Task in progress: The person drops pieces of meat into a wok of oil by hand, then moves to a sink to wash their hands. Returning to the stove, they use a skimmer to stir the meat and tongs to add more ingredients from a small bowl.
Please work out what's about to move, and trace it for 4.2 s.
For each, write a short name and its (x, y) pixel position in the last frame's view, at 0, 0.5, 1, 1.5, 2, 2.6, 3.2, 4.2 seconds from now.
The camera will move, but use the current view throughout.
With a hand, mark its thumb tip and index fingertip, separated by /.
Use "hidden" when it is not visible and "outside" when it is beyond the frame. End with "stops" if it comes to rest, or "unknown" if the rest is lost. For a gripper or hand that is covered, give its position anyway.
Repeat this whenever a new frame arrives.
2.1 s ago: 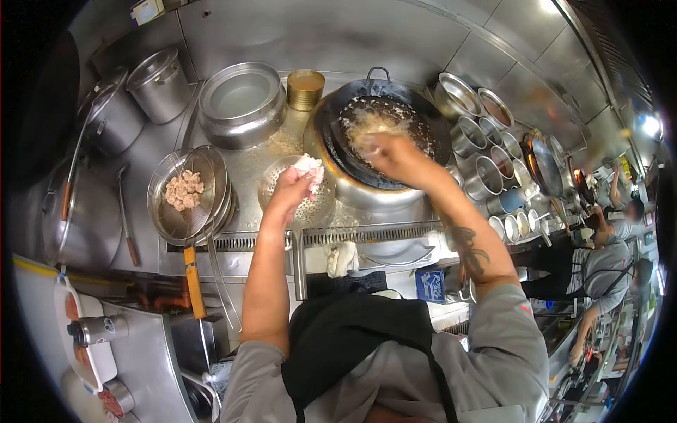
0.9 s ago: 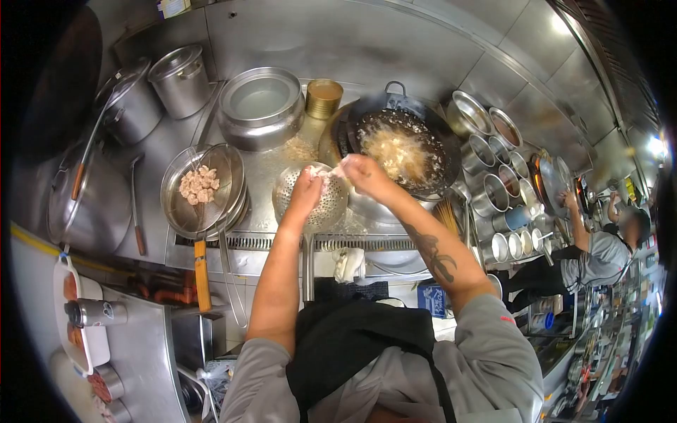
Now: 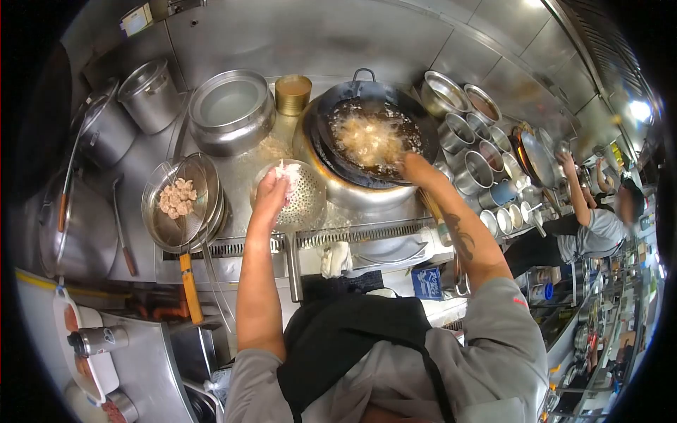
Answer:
handful of raw battered meat pieces: (284, 172) (303, 170) (296, 171) (283, 173) (282, 171) (304, 169) (272, 183) (356, 181)
left hand: (286, 178)/(290, 170) (310, 177)/(308, 165) (296, 171)/(299, 166) (279, 165)/(282, 162) (278, 167)/(280, 163) (308, 172)/(308, 167) (269, 171)/(273, 169) (353, 181)/(352, 172)
right hand: (396, 163)/(397, 158) (309, 170)/(306, 170) (307, 171)/(305, 172) (331, 137)/(317, 149) (346, 161)/(336, 163) (337, 160)/(335, 137) (328, 151)/(323, 155) (360, 166)/(351, 167)

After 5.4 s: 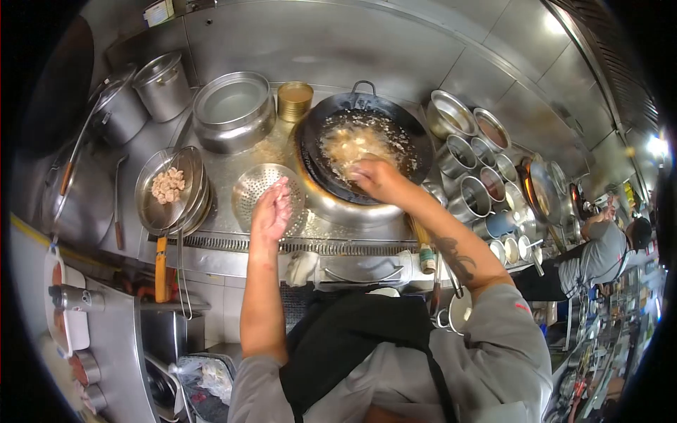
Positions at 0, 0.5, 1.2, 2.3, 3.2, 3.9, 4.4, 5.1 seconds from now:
left hand: (279, 188)/(286, 179) (281, 191)/(290, 194) (252, 198)/(264, 193) (205, 399)/(208, 398) outside unknown
right hand: (357, 178)/(353, 172) (409, 141)/(400, 125) (336, 189)/(330, 187) (242, 271)/(230, 263) outside unknown

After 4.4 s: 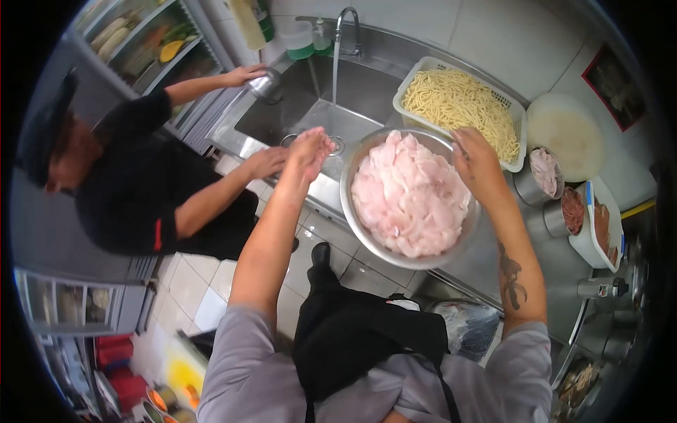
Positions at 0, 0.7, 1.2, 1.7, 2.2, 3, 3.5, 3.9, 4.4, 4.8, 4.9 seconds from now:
left hand: (322, 133)/(322, 131) (346, 60)/(345, 64) (337, 60)/(336, 59) (327, 58)/(335, 60) (339, 92)/(338, 92) (501, 208)/(488, 206) outside outside outside outside unknown
right hand: (459, 149)/(456, 136) (341, 72)/(337, 85) (334, 60)/(329, 62) (332, 58)/(332, 62) (338, 85)/(343, 85) (499, 380)/(501, 375) outside outside outside outside outside

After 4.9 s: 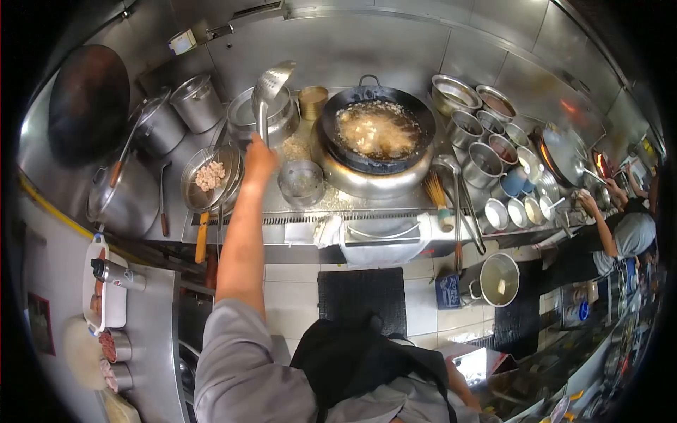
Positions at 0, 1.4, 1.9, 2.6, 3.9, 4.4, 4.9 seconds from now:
perforated steel skimmer: (271, 87) (300, 182) stops
wire strainer with wooden handle: (208, 183) (208, 183) (193, 165) (232, 148) (244, 133) (319, 110) (331, 93)
fine mesh skimmer with metal loop handle: (217, 178) (219, 176) (291, 101) (429, 114) (368, 110) (371, 106) (382, 98)
pile of cooked meat chunks: (210, 176) (210, 176) (192, 157) (230, 140) (236, 133) (311, 102) (352, 125)
left hand: (266, 150)/(255, 135) (190, 260)/(203, 255) (180, 224)/(183, 223) (218, 212)/(220, 209) (227, 202)/(228, 198) (301, 166)/(302, 159) (314, 150)/(313, 136)
right hand: (434, 366)/(436, 365) (219, 236)/(219, 238) (306, 191)/(305, 185) (445, 163)/(440, 165) (403, 172)/(401, 177) (396, 161)/(393, 162) (417, 161)/(411, 162)

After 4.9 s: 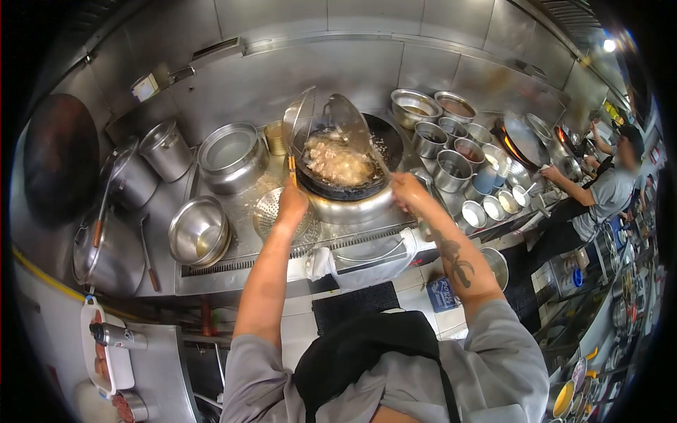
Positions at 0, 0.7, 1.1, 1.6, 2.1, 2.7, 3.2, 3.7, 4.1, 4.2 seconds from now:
wire strainer with wooden handle: (298, 127) (220, 169) (195, 231) stops
fine mesh skimmer with metal loop handle: (349, 126) (391, 139) (391, 121) (378, 130) (380, 129) (395, 137) (393, 114) (382, 128) (310, 91) (290, 88)
left hand: (293, 188)/(289, 174) (211, 233)/(214, 233) (196, 272)/(205, 271) (195, 293)/(208, 288) (250, 336)/(256, 337) (255, 359)/(261, 360) (271, 377)/(276, 379) (277, 385)/(283, 386) (263, 387)/(269, 389) (262, 389)/(268, 391)
right hand: (394, 184)/(388, 186) (416, 178)/(413, 179) (416, 169)/(413, 173) (405, 167)/(401, 168) (414, 171)/(411, 172) (422, 176)/(418, 177) (420, 166)/(416, 166) (412, 163)/(409, 163) (345, 145)/(341, 145) (321, 149)/(319, 147)

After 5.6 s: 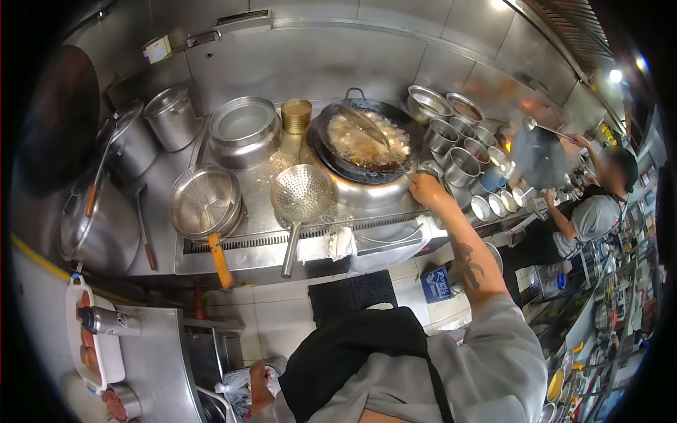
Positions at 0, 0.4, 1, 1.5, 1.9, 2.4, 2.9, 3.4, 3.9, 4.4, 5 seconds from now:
fine mesh skimmer with metal loop handle: (366, 127) (357, 142) (382, 116) (359, 105) (235, 159) (205, 196) stops
long steel ladle: (436, 178) (436, 178) (436, 178) (436, 178) (436, 178) (436, 178) (436, 178) (452, 188) (462, 160) (468, 103) (444, 106)
left hand: (260, 362)/(264, 365) (261, 353)/(263, 357) (261, 357)/(263, 362) (264, 369)/(264, 371) (271, 330)/(273, 336) (337, 278)/(339, 274) (369, 268)/(376, 270) (367, 276)/(365, 280) (299, 332)/(294, 335) (338, 323)/(340, 328) (368, 297)/(368, 301)
right hand: (412, 184)/(409, 179) (405, 190)/(400, 185) (420, 180)/(418, 178) (392, 179)/(387, 180) (287, 226)/(283, 223) (292, 267)/(291, 257) (380, 286)/(380, 283) (455, 247)/(461, 237) (471, 220)/(471, 223) (481, 132)/(482, 134) (456, 111)/(458, 111)

